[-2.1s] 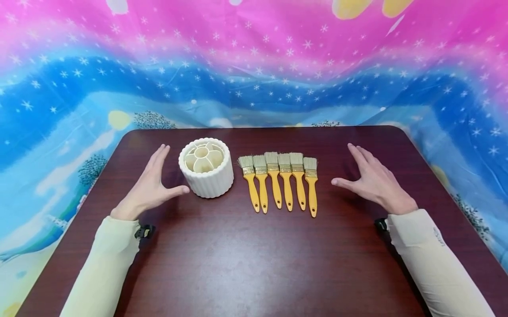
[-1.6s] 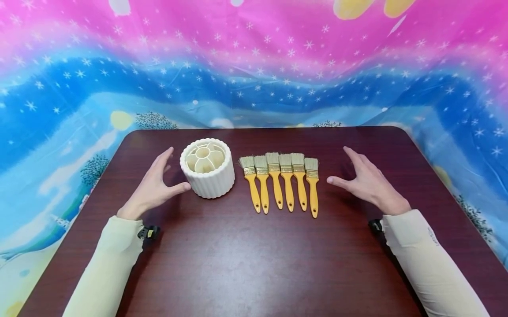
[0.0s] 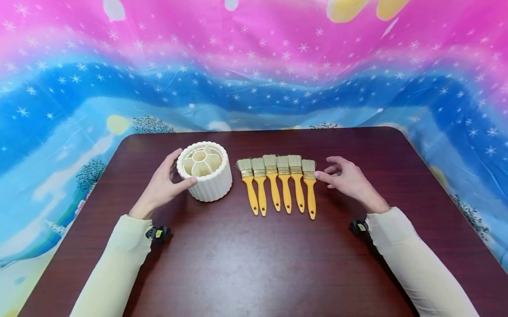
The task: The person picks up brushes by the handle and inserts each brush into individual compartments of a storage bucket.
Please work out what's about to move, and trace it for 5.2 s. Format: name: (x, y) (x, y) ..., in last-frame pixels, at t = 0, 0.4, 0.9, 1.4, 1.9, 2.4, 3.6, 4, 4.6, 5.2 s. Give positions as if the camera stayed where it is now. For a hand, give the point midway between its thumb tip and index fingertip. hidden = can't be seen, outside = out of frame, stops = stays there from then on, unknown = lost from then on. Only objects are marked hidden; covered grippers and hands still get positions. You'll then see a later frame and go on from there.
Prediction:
yellow-handled paintbrush: (310, 184) (310, 184) (309, 184) (310, 184) (309, 184) (311, 184) (317, 181) (318, 181) (321, 180) (322, 178)
right hand: (324, 167) (317, 170) (313, 174) (313, 179) (312, 182) (313, 182) (319, 180) (322, 181) (326, 180) (324, 176)

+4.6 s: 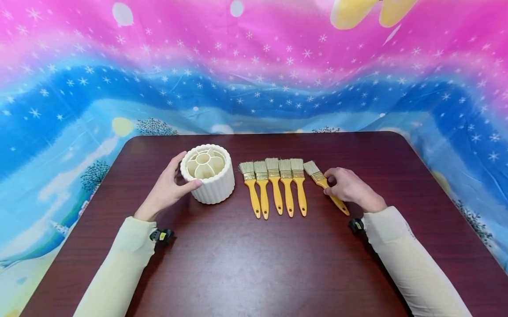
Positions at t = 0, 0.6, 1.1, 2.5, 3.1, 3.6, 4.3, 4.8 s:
yellow-handled paintbrush: (323, 183) (324, 182) (323, 180) (325, 179) (326, 179) (326, 175) (326, 168) (323, 166)
right hand: (328, 183) (326, 179) (322, 178) (323, 178) (324, 177) (325, 172) (324, 163) (321, 161)

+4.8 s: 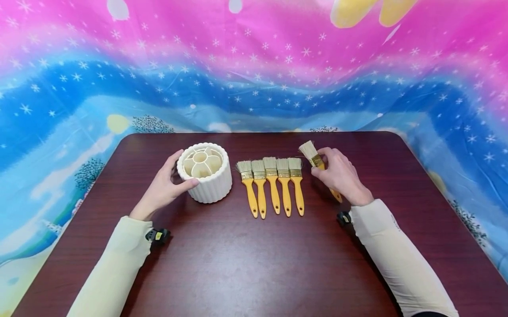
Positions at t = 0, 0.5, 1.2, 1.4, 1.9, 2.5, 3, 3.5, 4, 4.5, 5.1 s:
yellow-handled paintbrush: (321, 166) (315, 165) (307, 163) (302, 162) (291, 161) (275, 158) (266, 155) (256, 148) (244, 143) (238, 134) (228, 128)
right hand: (319, 160) (313, 160) (305, 158) (299, 157) (287, 156) (273, 154) (263, 150) (254, 143) (241, 137) (233, 127) (224, 121)

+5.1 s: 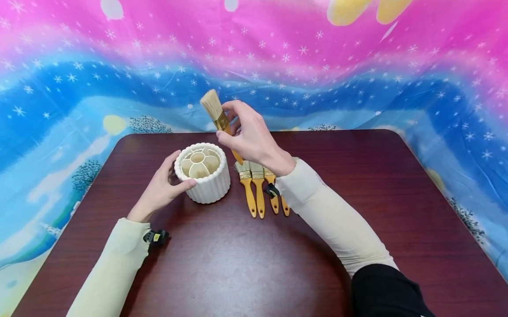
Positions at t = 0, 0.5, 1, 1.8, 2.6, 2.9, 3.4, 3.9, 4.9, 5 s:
yellow-handled paintbrush: (225, 129) (218, 125) (208, 120) (206, 132) (206, 137) (206, 139) (205, 143) (206, 146) (209, 150) (209, 149)
right hand: (221, 121) (212, 115) (204, 111) (202, 121) (202, 129) (203, 131) (202, 136) (203, 140) (204, 145) (205, 145)

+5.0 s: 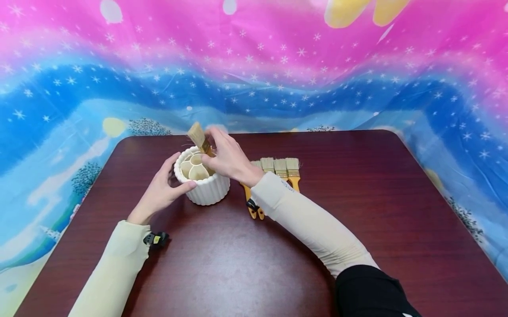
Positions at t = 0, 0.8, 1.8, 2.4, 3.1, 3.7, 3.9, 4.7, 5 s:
right hand: (204, 147) (206, 148) (208, 148) (213, 149) (220, 149) (226, 150) (227, 150) (239, 153) (242, 154)

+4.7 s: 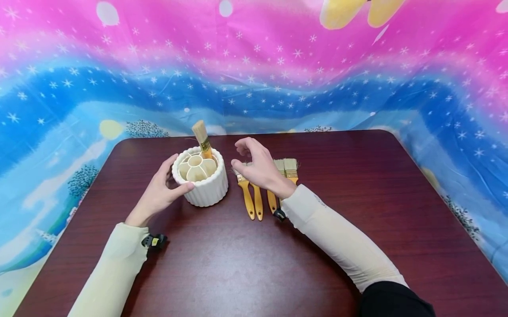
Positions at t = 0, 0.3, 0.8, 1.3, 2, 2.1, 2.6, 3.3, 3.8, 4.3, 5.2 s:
right hand: (237, 154) (239, 155) (245, 156) (252, 155) (266, 155) (268, 155) (278, 157) (283, 161) (287, 164) (289, 165) (293, 170)

